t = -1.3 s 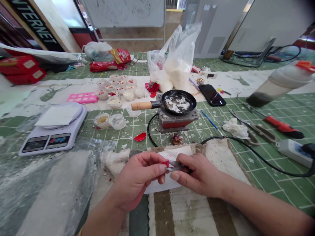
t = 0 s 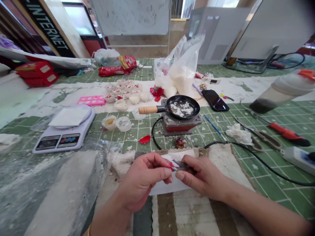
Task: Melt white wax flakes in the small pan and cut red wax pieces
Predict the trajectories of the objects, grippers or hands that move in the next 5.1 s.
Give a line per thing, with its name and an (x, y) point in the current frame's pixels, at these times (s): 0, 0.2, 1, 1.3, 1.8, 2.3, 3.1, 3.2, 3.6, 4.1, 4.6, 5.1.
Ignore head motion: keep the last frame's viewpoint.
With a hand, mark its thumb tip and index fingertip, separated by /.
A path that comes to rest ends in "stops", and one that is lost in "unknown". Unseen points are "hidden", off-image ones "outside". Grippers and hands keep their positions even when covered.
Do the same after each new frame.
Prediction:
left hand: (174, 173)/(169, 170) (174, 174)/(167, 167) (174, 173)/(171, 167) (174, 172)/(171, 167) (174, 172)/(169, 166) (174, 173)/(168, 168) (174, 173)/(165, 165) stops

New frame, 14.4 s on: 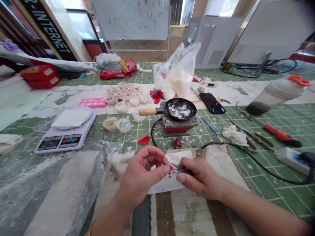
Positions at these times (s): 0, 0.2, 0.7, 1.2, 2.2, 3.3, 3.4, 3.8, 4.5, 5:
left hand: (171, 167)/(163, 159) (171, 168)/(163, 158) (172, 169)/(164, 159) (170, 167)/(163, 159) (172, 170)/(163, 158) (170, 170)/(168, 172) stops

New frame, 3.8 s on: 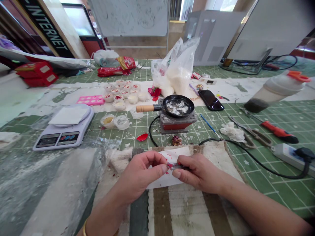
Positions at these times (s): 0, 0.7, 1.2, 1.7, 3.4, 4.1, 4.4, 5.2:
small metal thread snips: (179, 167) (178, 167) (178, 166) (177, 164) hidden hidden (213, 171) hidden
small cup of white wax: (119, 105) (119, 105) (119, 105) (119, 105) (119, 105) (118, 106) (116, 102) (122, 140)
left hand: (169, 167)/(165, 167) (169, 165)/(165, 167) (168, 164)/(165, 166) (159, 156)/(164, 161) (91, 156)/(97, 126) (120, 105)/(117, 102) (116, 105)/(113, 101) (125, 147)/(125, 127)

